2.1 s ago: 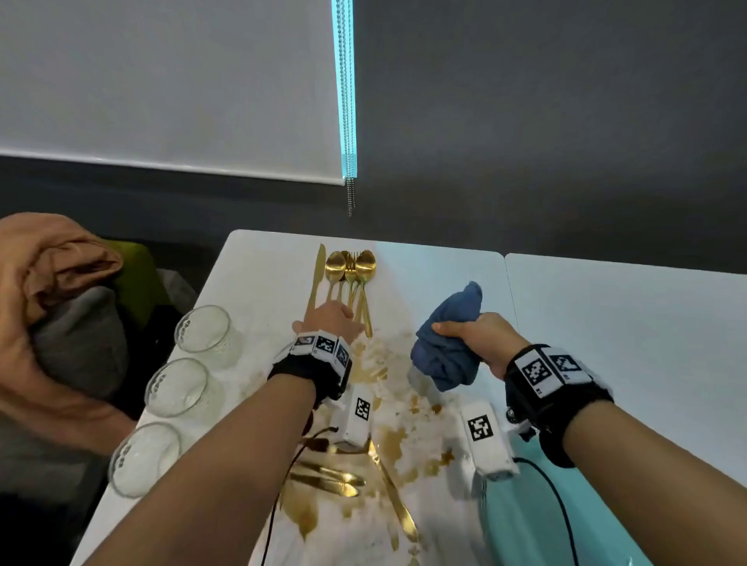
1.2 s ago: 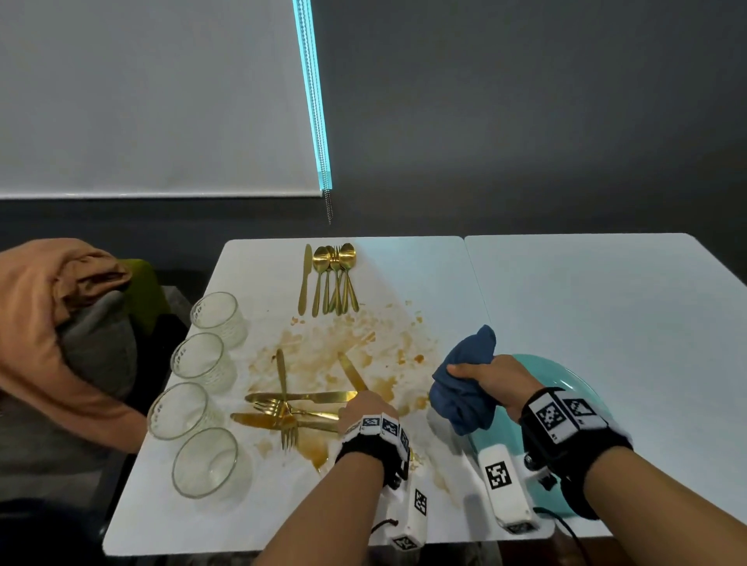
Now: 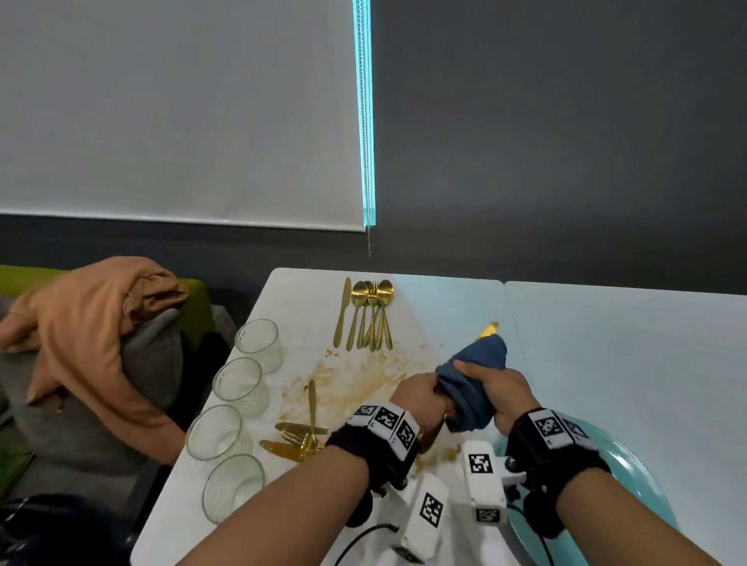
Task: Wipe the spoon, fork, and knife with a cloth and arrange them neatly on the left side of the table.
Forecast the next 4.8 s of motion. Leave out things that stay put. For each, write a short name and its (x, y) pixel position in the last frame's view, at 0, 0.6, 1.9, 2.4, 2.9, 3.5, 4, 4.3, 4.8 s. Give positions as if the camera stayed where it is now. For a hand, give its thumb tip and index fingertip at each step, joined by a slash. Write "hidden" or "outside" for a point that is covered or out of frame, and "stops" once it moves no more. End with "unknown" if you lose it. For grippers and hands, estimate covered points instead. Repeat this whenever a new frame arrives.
blue cloth: (470, 383) (464, 351) (456, 373) (439, 342) (421, 329) (455, 326) (459, 379) (480, 410) (495, 425)
gold knife: (458, 371) (438, 325) (440, 321) (425, 297) (347, 273) (347, 303) (343, 312) stops
gold fork: (313, 420) (313, 420) (313, 420) (313, 420) (313, 420) (313, 420) (313, 420) (313, 420) (345, 409)
left hand: (445, 396)/(444, 398) (424, 351)/(429, 356) (426, 381)/(414, 396) (424, 317)/(428, 319) (345, 290)/(349, 302) (340, 311)/(334, 312) (361, 413)/(358, 420) (328, 424)/(319, 409) (336, 428)/(335, 417)
right hand: (452, 366)/(462, 376) (469, 314)/(459, 336) (435, 353)/(448, 365) (423, 334)/(429, 337) (404, 323)/(419, 325) (435, 321)/(451, 325) (437, 368)/(456, 372) (455, 400)/(476, 403) (469, 412)/(489, 414)

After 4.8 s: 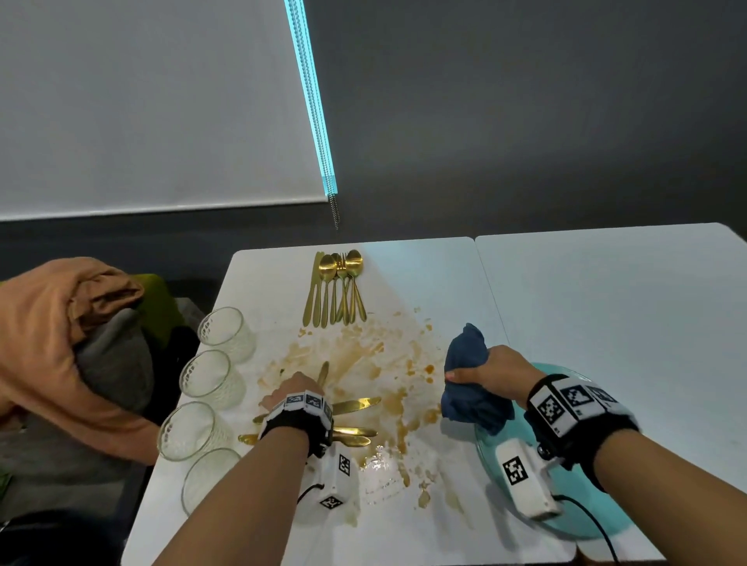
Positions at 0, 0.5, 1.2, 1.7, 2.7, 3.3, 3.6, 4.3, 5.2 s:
blue cloth: (470, 383) (463, 381) (459, 383) (420, 352) (444, 326) (445, 315) (446, 297) (430, 324) (429, 303)
gold fork: (317, 390) (348, 403) (357, 400) (406, 346) (389, 329) (433, 322) (443, 297) (424, 284) (340, 273)
left hand: (315, 407)/(315, 396) (346, 395)/(330, 389) (348, 378)/(350, 377) (395, 359)/(397, 359) (384, 340)/(390, 343) (430, 335)/(435, 342) (430, 344)/(429, 350) (402, 302)/(395, 290) (344, 283)/(333, 282)
right hand: (444, 374)/(465, 372) (436, 371)/(456, 371) (434, 361)/(453, 369) (417, 321)/(414, 336) (443, 295)/(441, 315) (427, 300)/(430, 310) (440, 274)/(445, 289) (414, 307)/(424, 317) (410, 297)/(425, 302)

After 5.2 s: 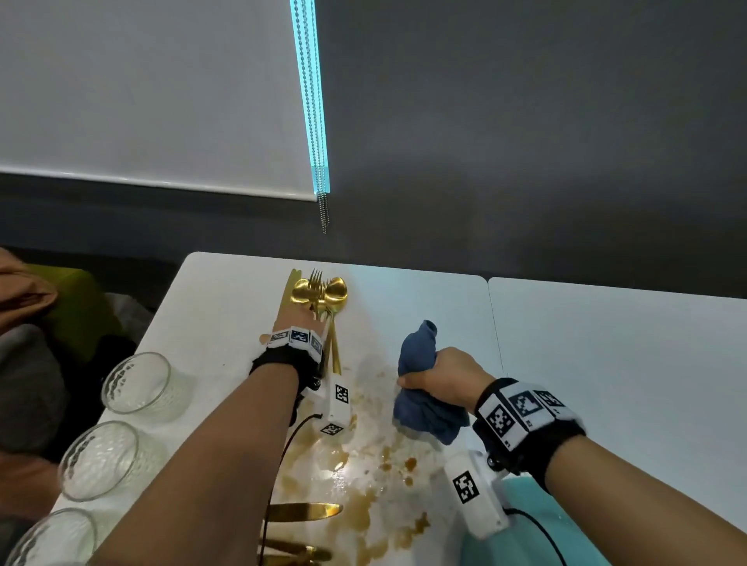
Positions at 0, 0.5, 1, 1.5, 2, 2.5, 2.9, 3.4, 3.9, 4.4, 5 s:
blue cloth: (423, 385) (425, 425) (410, 539) outside (419, 526) (532, 420) (431, 509) (428, 508) (446, 490) (457, 432) (418, 398)
gold fork: (315, 308) (315, 329) (315, 329) (315, 329) (315, 329) (315, 329) (315, 329) (315, 329) (315, 329) hidden hidden
gold fork: (286, 546) (286, 546) (286, 546) (286, 546) (379, 492) (396, 499) (412, 454) (419, 439) (404, 415) (405, 408) (367, 360)
left hand: (318, 322)/(306, 315) (307, 387)/(294, 380) (243, 527)/(242, 509) (267, 522)/(272, 510) (368, 510)/(370, 507) (402, 503)/(398, 498) (418, 458)/(418, 471) (427, 447)/(425, 458) (406, 419)/(388, 406) (346, 395)/(357, 393) (346, 401)/(355, 397)
right hand: (399, 376)/(418, 378) (401, 402)/(420, 414) (380, 517)/(404, 510) (396, 541)/(421, 534) (414, 498)/(401, 500) (524, 400)/(534, 402) (395, 495)/(396, 485) (401, 495)/(411, 494) (416, 487)/(430, 473) (449, 438)/(458, 432) (410, 365)/(412, 376)

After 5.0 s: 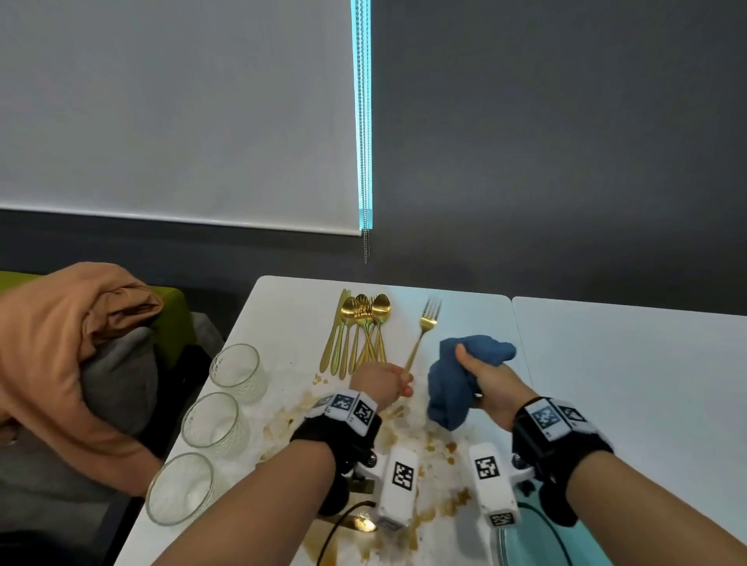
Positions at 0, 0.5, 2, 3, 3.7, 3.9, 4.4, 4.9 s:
blue cloth: (459, 377) (450, 367) (508, 367) (488, 482) (469, 479) (470, 477) (462, 445) (514, 412)
gold fork: (412, 356) (442, 361) (348, 333) (348, 333) (348, 333) (348, 333) hidden hidden
gold knife: outside outside outside (354, 536) (347, 513) (353, 517) outside outside
left hand: (400, 379)/(406, 379) (417, 393)/(421, 400) (367, 369)/(359, 366) (342, 448)/(343, 446) (342, 462)/(336, 455) (346, 455)/(340, 452) (429, 460)/(429, 469) (416, 448)/(414, 458)
right hand: (452, 348)/(452, 362) (440, 344)/(453, 361) (491, 359)/(507, 365) (463, 457)/(478, 464) (447, 456)/(459, 461) (466, 440)/(468, 455) (437, 433)/(445, 434) (512, 386)/(512, 394)

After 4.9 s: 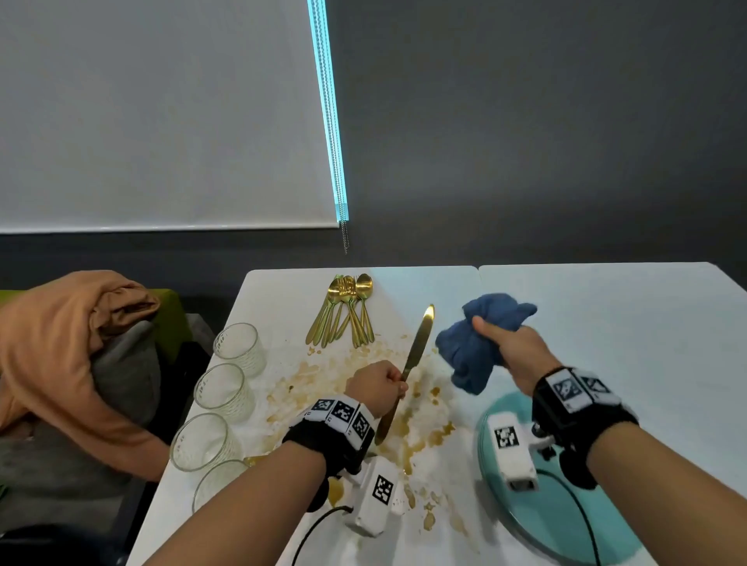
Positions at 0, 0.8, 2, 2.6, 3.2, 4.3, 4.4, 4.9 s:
blue cloth: (477, 340) (512, 316) (474, 319) (449, 341) (410, 312) (439, 310) (440, 313) (441, 360)
gold knife: (405, 373) (420, 372) (471, 316) (437, 304) (392, 287) (323, 302) (323, 302) (320, 308)
left hand: (401, 382)/(399, 387) (419, 378)/(419, 383) (443, 371)/(452, 378) (423, 340)/(415, 356) (394, 293)/(393, 297) (324, 314)/(316, 316) (323, 313)/(316, 313) (350, 400)/(342, 398)
right hand: (473, 317)/(475, 327) (515, 292)/(513, 301) (467, 305)/(465, 306) (436, 333)/(440, 333) (394, 312)/(401, 308) (428, 312)/(434, 312) (427, 314)/(435, 314) (422, 357)/(437, 359)

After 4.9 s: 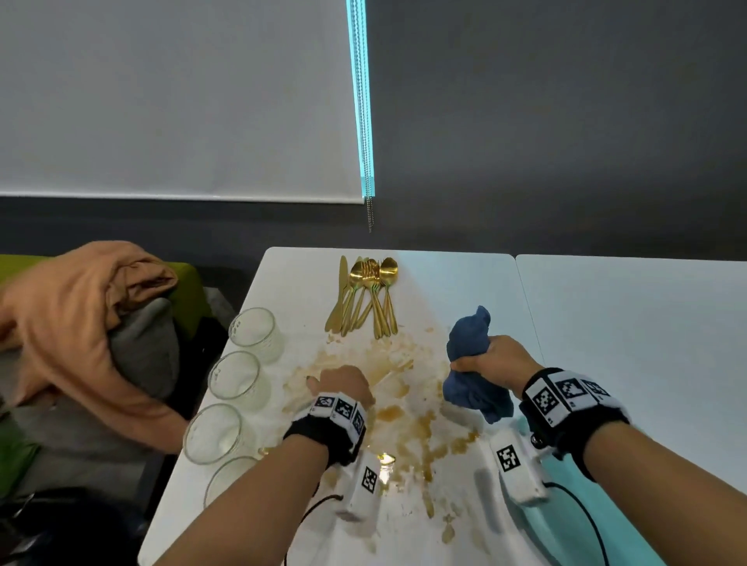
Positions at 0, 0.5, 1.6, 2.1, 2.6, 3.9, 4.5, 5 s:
blue cloth: (473, 366) (488, 422) (487, 409) (471, 393) (484, 340) (455, 368) (499, 370) (518, 327)
gold knife: (327, 455) (327, 455) (392, 439) (407, 386) (456, 380) (435, 304) (452, 333) (449, 330)
left hand: (369, 396)/(361, 393) (335, 449)/(335, 445) (387, 424)/(387, 412) (405, 381)/(403, 384) (455, 366)/(455, 375) (436, 305)/(438, 305) (404, 312)/(413, 295) (396, 330)/(397, 333)
right hand: (451, 361)/(468, 365) (464, 416)/(481, 416) (465, 388)/(482, 400) (474, 360)/(473, 376) (465, 332)/(480, 334) (427, 354)/(435, 355) (474, 372)/(490, 361) (496, 333)/(510, 328)

